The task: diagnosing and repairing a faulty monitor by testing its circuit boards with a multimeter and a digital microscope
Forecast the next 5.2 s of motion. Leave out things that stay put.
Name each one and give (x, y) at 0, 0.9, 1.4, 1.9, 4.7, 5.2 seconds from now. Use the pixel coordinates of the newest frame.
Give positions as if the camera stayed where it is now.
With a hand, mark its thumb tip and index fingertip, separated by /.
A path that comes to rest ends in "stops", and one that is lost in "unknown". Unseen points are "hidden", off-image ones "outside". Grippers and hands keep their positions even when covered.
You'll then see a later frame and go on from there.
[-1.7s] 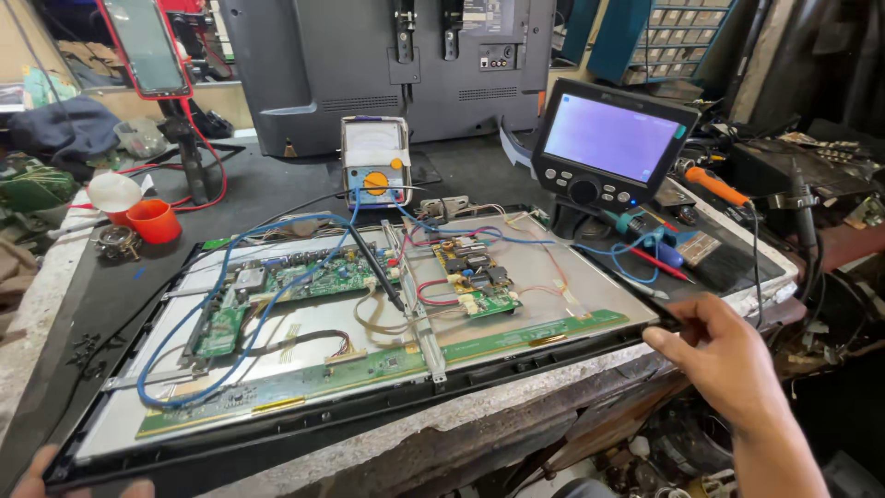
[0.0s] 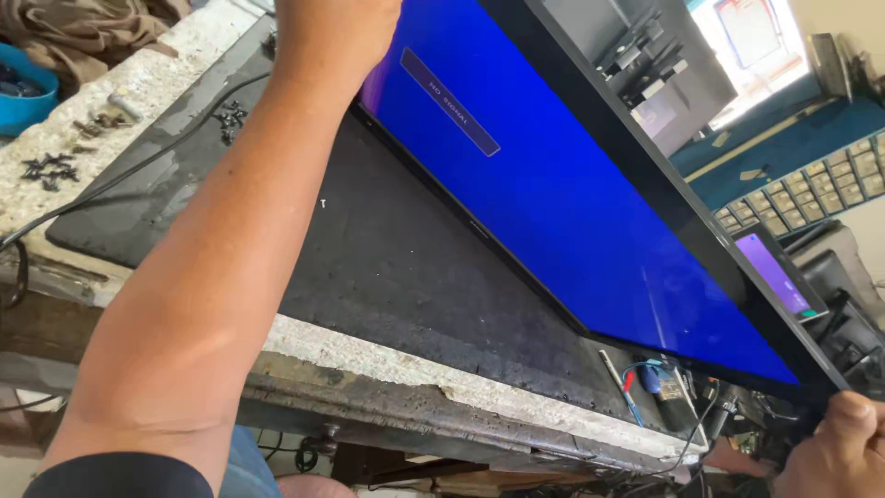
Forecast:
black flat-screen monitor with open back: (567, 194) (593, 206) (566, 200) (563, 197) hidden hidden
right hand: (860, 399)/(832, 417) (844, 342)/(818, 362) (813, 334)/(785, 336) (845, 359)/(825, 382) unknown

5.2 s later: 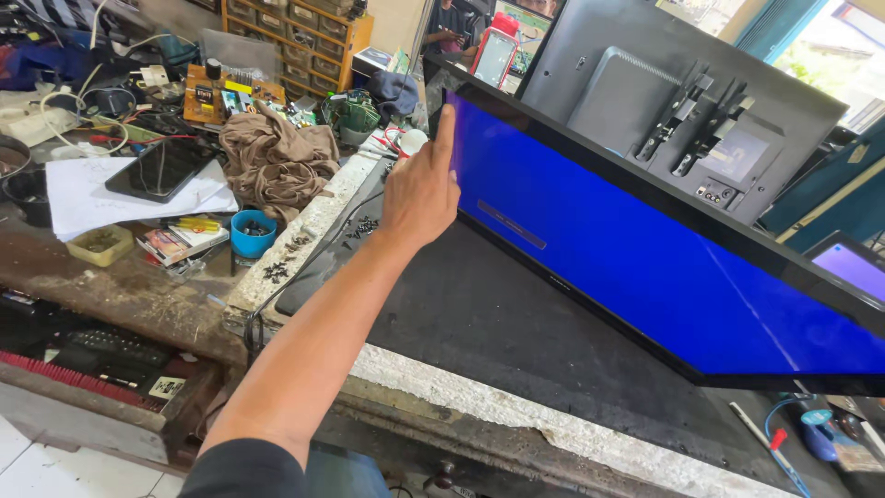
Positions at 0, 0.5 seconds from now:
left hand: (449, 175)/(445, 107) (454, 288)/(451, 268)

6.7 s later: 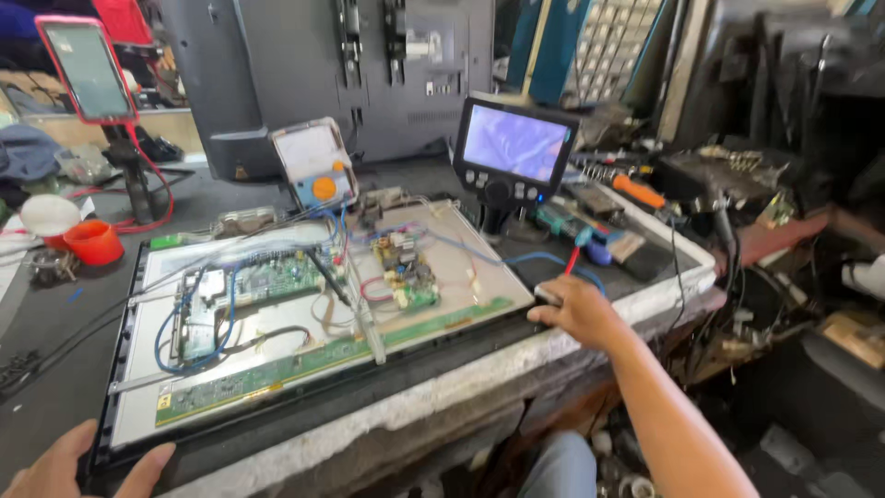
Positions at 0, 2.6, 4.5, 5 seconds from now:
black flat-screen monitor with open back: (325, 318) (332, 320) (331, 292) (331, 292)
small silver pen-like tool: (548, 296) (551, 284) (392, 198) (394, 201)
left hand: (172, 448)/(100, 434) (208, 441)/(142, 443) unknown
right hand: (532, 318)/(539, 293) (534, 298)/(544, 279) (385, 217)/(387, 215) (386, 217)/(383, 214)

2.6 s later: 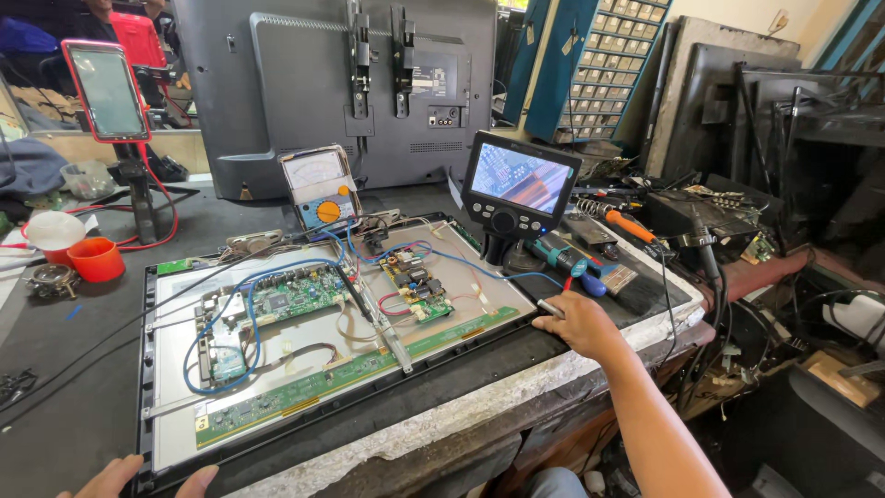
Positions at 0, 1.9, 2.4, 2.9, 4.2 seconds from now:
black flat-screen monitor with open back: (339, 339) (342, 310) stops
small silver pen-like tool: (550, 308) (397, 221) (399, 224) (400, 223) (388, 229)
right hand: (534, 321)/(543, 303) (389, 240)/(391, 237) (390, 239)/(387, 236) (394, 242)/(391, 238) (385, 240)/(388, 241)

